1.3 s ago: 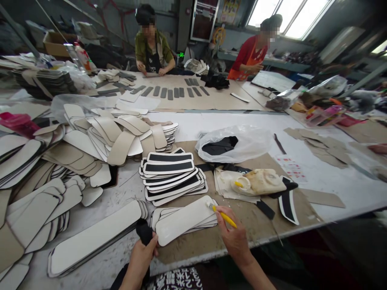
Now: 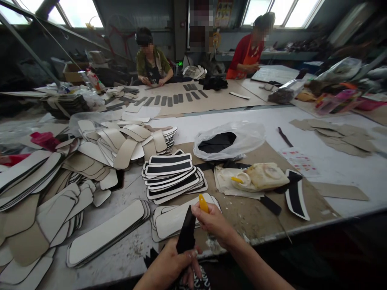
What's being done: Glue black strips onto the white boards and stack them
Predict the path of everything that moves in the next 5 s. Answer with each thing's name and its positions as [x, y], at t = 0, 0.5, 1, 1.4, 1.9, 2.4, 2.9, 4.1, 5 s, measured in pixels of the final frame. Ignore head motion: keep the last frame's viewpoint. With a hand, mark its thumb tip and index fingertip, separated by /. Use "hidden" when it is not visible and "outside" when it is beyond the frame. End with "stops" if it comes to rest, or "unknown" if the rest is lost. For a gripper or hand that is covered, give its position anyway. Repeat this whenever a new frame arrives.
yellow-handled glue brush: [204, 208] [224, 226] [217, 208] [213, 205] [211, 204] [211, 204] [211, 203] [216, 198] [220, 203]
bunch of black strips: [184, 246] [152, 254] [147, 230] [150, 224] [151, 226] [151, 227] [151, 227] [148, 228] [139, 233]
black strip: [188, 223] [186, 236] [185, 220] [186, 215] [185, 214] [185, 215] [184, 216] [184, 216] [183, 222]
left hand: [197, 250]/[199, 254] [165, 252]/[168, 267] [160, 228]/[157, 239] [160, 222]/[158, 230] [160, 223]/[158, 229] [161, 224]/[158, 231] [161, 223]/[158, 230] [159, 224]/[156, 231] [152, 227]/[150, 225]
right hand: [192, 206]/[197, 215] [211, 208]/[214, 215] [209, 207]/[210, 209] [208, 204]/[211, 206] [206, 202]/[211, 206] [207, 203]/[211, 206] [207, 202]/[211, 206] [212, 198]/[214, 202] [209, 201]/[213, 207]

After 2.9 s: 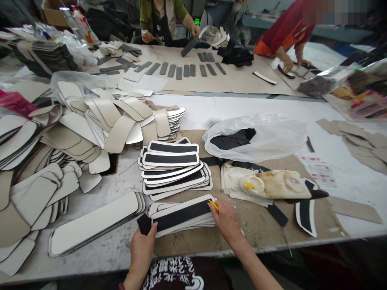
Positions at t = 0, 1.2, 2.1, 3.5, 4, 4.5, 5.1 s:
yellow-handled glue brush: [215, 206] [222, 203] [229, 215] [233, 216] [228, 217] [230, 232] [205, 210]
bunch of black strips: [145, 225] [141, 226] [130, 237] [129, 236] [129, 237] [128, 241] [98, 244]
white board: [183, 214] [183, 217] [181, 227] [183, 226] [179, 228] [181, 229] [164, 213]
black strip: [183, 215] [183, 214] [182, 224] [184, 224] [179, 226] [181, 228] [165, 211]
left hand: [156, 222]/[152, 227] [154, 224]/[150, 228] [146, 233]/[144, 225] [144, 229]/[147, 222] [145, 233]/[147, 225] [144, 238]/[145, 226] [118, 231]/[117, 238]
right hand: [211, 204]/[214, 209] [218, 202]/[218, 205] [216, 210]/[219, 216] [219, 211]/[216, 211] [215, 215]/[214, 216] [216, 214]/[218, 219] [193, 189]/[199, 197]

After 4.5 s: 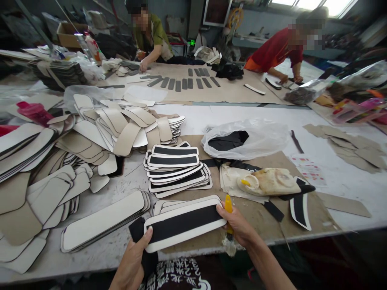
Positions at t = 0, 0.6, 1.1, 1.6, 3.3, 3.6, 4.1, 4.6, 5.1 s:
yellow-handled glue brush: [229, 221] [206, 201] [223, 195] [188, 212] [204, 229] [191, 226] [213, 232] [184, 225] [180, 227]
bunch of black strips: [138, 232] [113, 231] [130, 206] [130, 242] [152, 222] [151, 223] [143, 224] [161, 236] [158, 238]
white board: [184, 223] [170, 208] [172, 155] stops
black strip: [184, 223] [171, 207] [173, 155] stops
white board: [183, 205] [183, 205] [183, 205] [183, 205] [191, 212] [187, 213] [188, 209] stops
left hand: [152, 228]/[152, 219] [131, 219]/[128, 228] [146, 202]/[144, 207] [161, 221]/[158, 219] [165, 222]/[162, 225] [163, 222]/[162, 223] [152, 220]/[158, 224] [176, 235]/[181, 241] [170, 246]/[173, 253]
right hand: [216, 205]/[218, 211] [195, 183]/[200, 192] [219, 179]/[213, 185] [194, 205]/[190, 209] [204, 227]/[200, 225] [192, 224]/[188, 225] [203, 227]/[199, 231] [173, 226]/[177, 233] [173, 227]/[176, 237]

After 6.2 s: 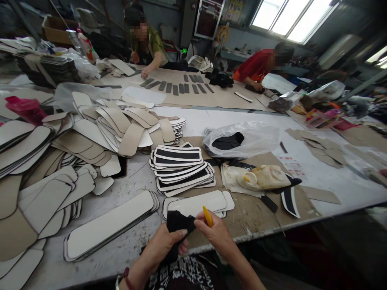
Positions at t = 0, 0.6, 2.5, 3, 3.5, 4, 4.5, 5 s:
yellow-handled glue brush: [208, 217] [201, 220] hidden hidden [235, 228] [232, 215] [231, 213] [232, 219]
bunch of black strips: [175, 227] [175, 225] hidden hidden [154, 222] [158, 215] [147, 220] [153, 228]
black strip: [189, 223] [190, 220] hidden hidden [192, 225] [195, 211] [189, 214] [194, 220]

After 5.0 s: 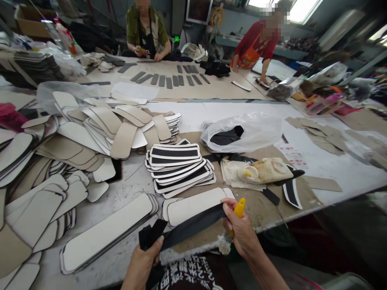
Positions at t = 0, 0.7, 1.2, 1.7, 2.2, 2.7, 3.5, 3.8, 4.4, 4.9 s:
yellow-handled glue brush: [234, 222] [229, 199] [223, 198] [223, 198] [223, 198] [223, 197] [231, 195] [237, 194] [242, 214] [239, 215]
bunch of black strips: [151, 236] [167, 211] [168, 210] [165, 210] [163, 210] [164, 210] [165, 209] [159, 211] [152, 220] [154, 220]
white board: [197, 205] [197, 205] [197, 205] [197, 205] [197, 205] [197, 205] [199, 204] [201, 203] [198, 214] [195, 218]
black strip: [193, 225] [199, 206] [198, 204] [198, 204] [196, 205] [196, 204] [198, 204] [201, 203] [198, 214] [195, 218]
left hand: [164, 233]/[156, 255] [174, 210]/[169, 210] [175, 209]/[169, 212] [175, 210]/[168, 215] [175, 210]/[167, 215] [175, 210]/[166, 214] [174, 209]/[167, 210] [167, 209]/[162, 207] [167, 216]/[162, 219] [159, 216]/[157, 213]
right hand: [224, 204]/[223, 203] [225, 196]/[226, 198] [223, 196]/[224, 199] [222, 197]/[224, 198] [224, 198]/[223, 197] [223, 198]/[223, 196] [226, 192]/[228, 199] [228, 194]/[233, 199] [229, 204]/[231, 210] [225, 212]/[229, 217]

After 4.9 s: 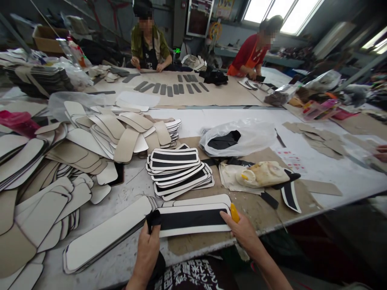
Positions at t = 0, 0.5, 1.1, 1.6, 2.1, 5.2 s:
yellow-handled glue brush: [235, 216] [237, 222] [238, 227] [236, 224] [236, 209] [262, 168]
bunch of black strips: [154, 221] [151, 224] [146, 226] [154, 222] [156, 213] hidden
white board: [193, 219] [193, 221] [192, 222] [195, 218] [196, 207] [173, 164]
black strip: [193, 219] [193, 221] [192, 222] [194, 218] [196, 209] [173, 164]
left hand: [158, 217]/[157, 215] [158, 217]/[157, 216] [162, 221]/[160, 227] [166, 218]/[164, 226] [169, 209]/[162, 222] unknown
right hand: [222, 213]/[226, 218] [221, 214]/[228, 220] [226, 211]/[229, 219] [228, 206]/[227, 215] [223, 197]/[227, 205] [261, 167]/[258, 169]

